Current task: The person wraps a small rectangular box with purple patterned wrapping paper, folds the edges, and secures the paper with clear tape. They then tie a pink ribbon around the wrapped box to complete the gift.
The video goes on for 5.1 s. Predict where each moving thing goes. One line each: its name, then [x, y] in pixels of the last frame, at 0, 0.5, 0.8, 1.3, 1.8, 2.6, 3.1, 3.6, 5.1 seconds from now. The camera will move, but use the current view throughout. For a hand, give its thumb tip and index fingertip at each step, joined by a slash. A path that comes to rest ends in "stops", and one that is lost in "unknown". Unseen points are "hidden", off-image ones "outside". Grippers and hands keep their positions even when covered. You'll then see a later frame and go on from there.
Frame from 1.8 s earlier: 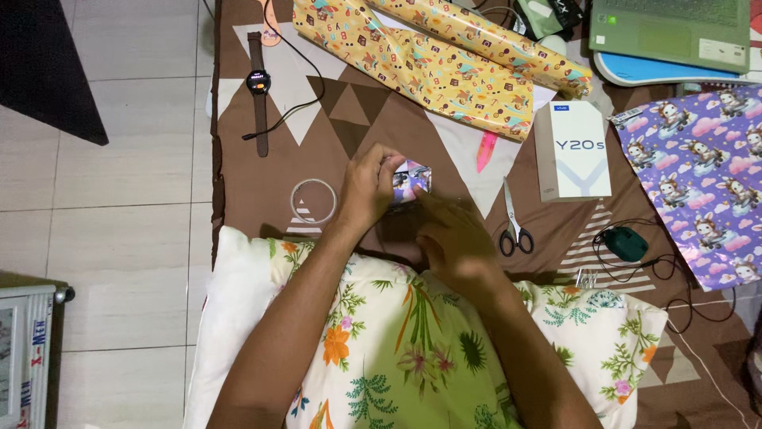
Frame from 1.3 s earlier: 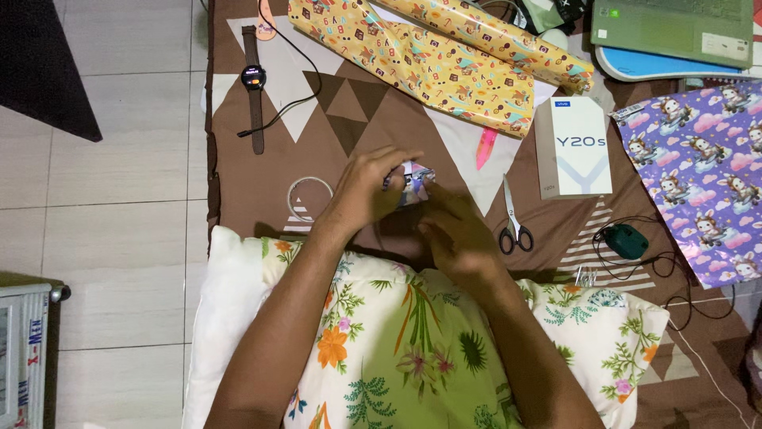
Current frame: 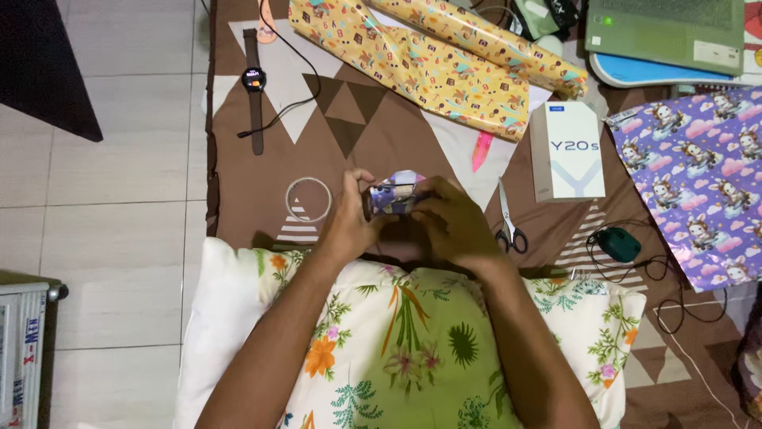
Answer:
small box wrapped in purple patterned paper: [395, 197] [407, 192] [404, 186] [396, 152] [388, 152] [409, 154] [448, 200] [432, 185] [431, 169]
left hand: [389, 216]/[369, 179] [389, 212]/[370, 178] [400, 209]/[385, 172] [380, 181]/[353, 146] [356, 162]/[381, 154] [397, 181]/[361, 147] [428, 229]/[392, 195] [425, 218]/[407, 199] [424, 217]/[374, 168]
right hand: [418, 218]/[413, 210] [419, 230]/[420, 222] [450, 213]/[446, 209] [478, 199]/[467, 200] [417, 253]/[422, 251] [478, 212]/[468, 220] [498, 212]/[472, 169] [490, 219]/[457, 199] [496, 223]/[483, 232]

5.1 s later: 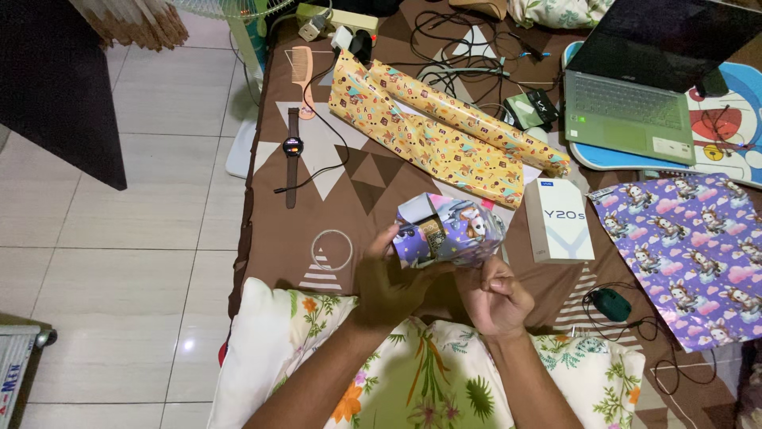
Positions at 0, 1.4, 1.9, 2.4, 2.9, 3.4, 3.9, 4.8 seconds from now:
small box wrapped in purple patterned paper: [446, 231] [419, 220] [389, 196] [372, 192] [443, 241] [449, 259] [440, 262] [440, 268]
left hand: [442, 270]/[404, 226] [382, 224]/[404, 216] [378, 218]/[361, 198] [371, 219]/[351, 195] [425, 268]/[417, 245] [416, 288]/[427, 263] [415, 286]/[428, 263] [425, 297]/[427, 248]
right hand: [499, 282]/[488, 289] [417, 320]/[419, 302] [477, 255]/[472, 259] [452, 248]/[451, 248] [464, 265]/[496, 230] [472, 278]/[511, 258] [462, 287]/[474, 270] [448, 297]/[494, 256]

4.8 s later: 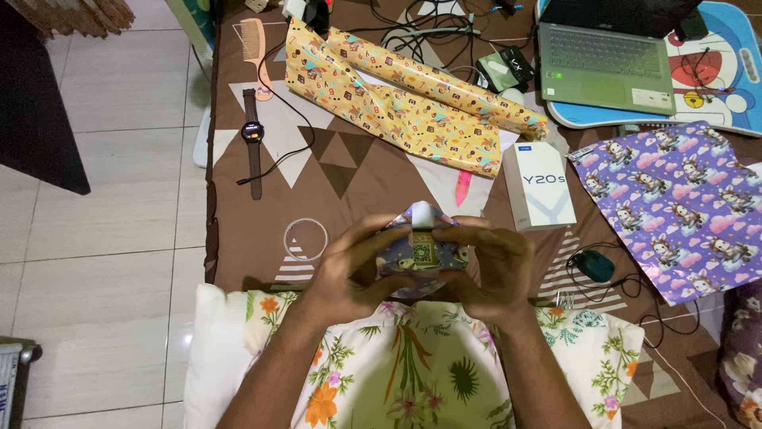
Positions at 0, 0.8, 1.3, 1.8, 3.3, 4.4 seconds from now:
left hand: [408, 282]/[405, 230] [410, 283]/[409, 236] [403, 276]/[412, 245] [407, 271]/[393, 232] [403, 276]/[407, 263] [405, 271]/[409, 233]
right hand: [433, 279]/[479, 232] [444, 274]/[482, 240] [448, 274]/[497, 246] [449, 273]/[508, 256] [443, 279]/[488, 229] [469, 259]/[487, 198]

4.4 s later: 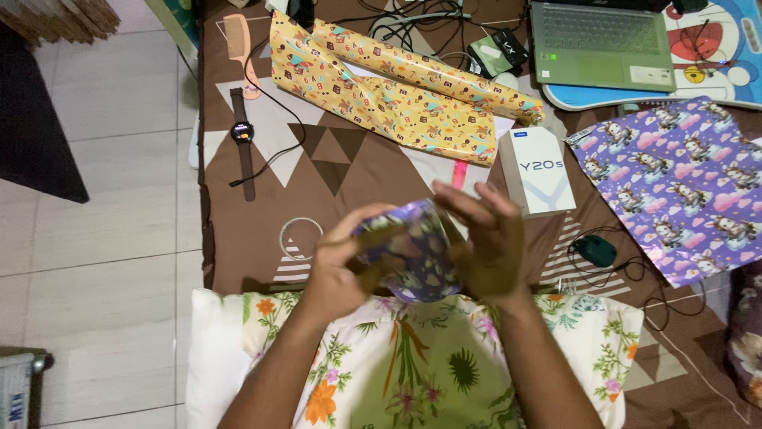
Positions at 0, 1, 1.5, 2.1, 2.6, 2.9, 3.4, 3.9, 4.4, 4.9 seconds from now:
small box wrapped in purple patterned paper: [412, 250] [428, 246] [417, 245] [425, 247] [379, 226] [378, 219] [373, 212] [369, 208] [366, 208] [368, 224]
left hand: [398, 266]/[399, 228] [397, 266]/[369, 207] [389, 255]/[370, 189] [388, 261]/[376, 202] [390, 250]/[381, 237] [384, 255]/[387, 242] [395, 274]/[389, 250] [393, 259]/[381, 241] [390, 258]/[382, 245] [374, 245]/[340, 226]
right hand: [460, 252]/[477, 188] [424, 261]/[468, 182] [434, 243]/[444, 186] [419, 251]/[467, 190] [475, 215]/[485, 181] [438, 252]/[425, 251] [423, 250]/[415, 256] [418, 249]/[406, 255] [410, 247]/[403, 255] [391, 247]/[393, 258]

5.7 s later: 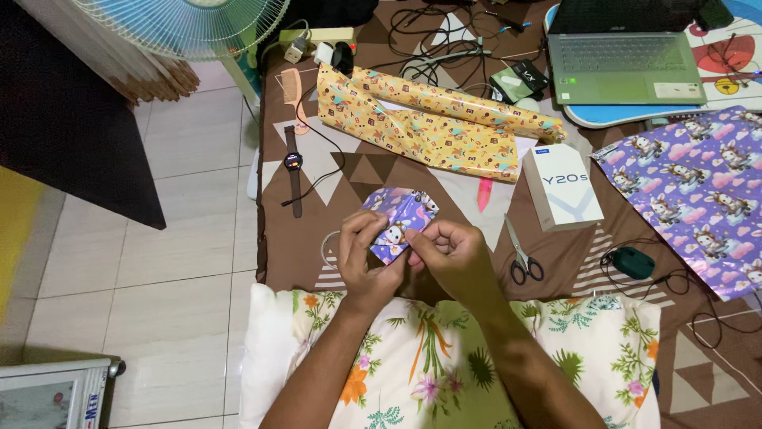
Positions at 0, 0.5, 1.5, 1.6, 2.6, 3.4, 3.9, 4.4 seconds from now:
small box wrapped in purple patterned paper: [399, 223] [397, 224] [398, 225] [399, 225] [403, 243] [434, 236] [434, 232] [426, 216]
left hand: [404, 239]/[385, 219] [404, 242]/[384, 221] [405, 238]/[378, 221] [407, 240]/[378, 221] [392, 229]/[361, 197] [390, 231]/[391, 212] [408, 243]/[418, 213] [416, 233]/[403, 207]
right hand: [413, 235]/[416, 249] [411, 239]/[414, 252] [416, 244]/[414, 253] [415, 244]/[413, 252] [424, 265]/[435, 204] [453, 225]/[465, 217] [464, 213]/[450, 223] [452, 233]/[456, 213]

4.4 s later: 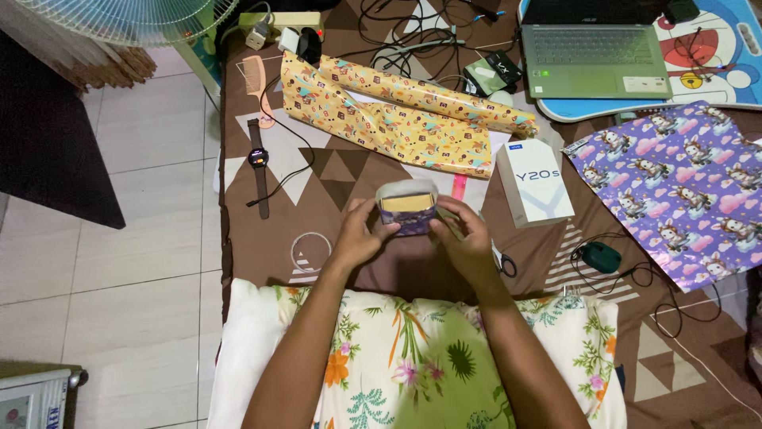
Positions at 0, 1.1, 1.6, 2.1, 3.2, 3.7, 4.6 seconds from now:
small box wrapped in purple patterned paper: [408, 209] [414, 211] [415, 211] [419, 216] [427, 238] stops
left hand: [398, 226]/[384, 200] [396, 239]/[380, 195] [403, 243]/[379, 202] [404, 244]/[382, 203] [411, 257]/[396, 206] [413, 256]/[405, 208] [409, 263]/[407, 218]
right hand: [434, 226]/[438, 205] [435, 237]/[430, 213] [434, 235]/[433, 212] [471, 222]/[456, 215] [456, 230]/[453, 214] [450, 221]/[437, 205] [458, 220]/[439, 200]

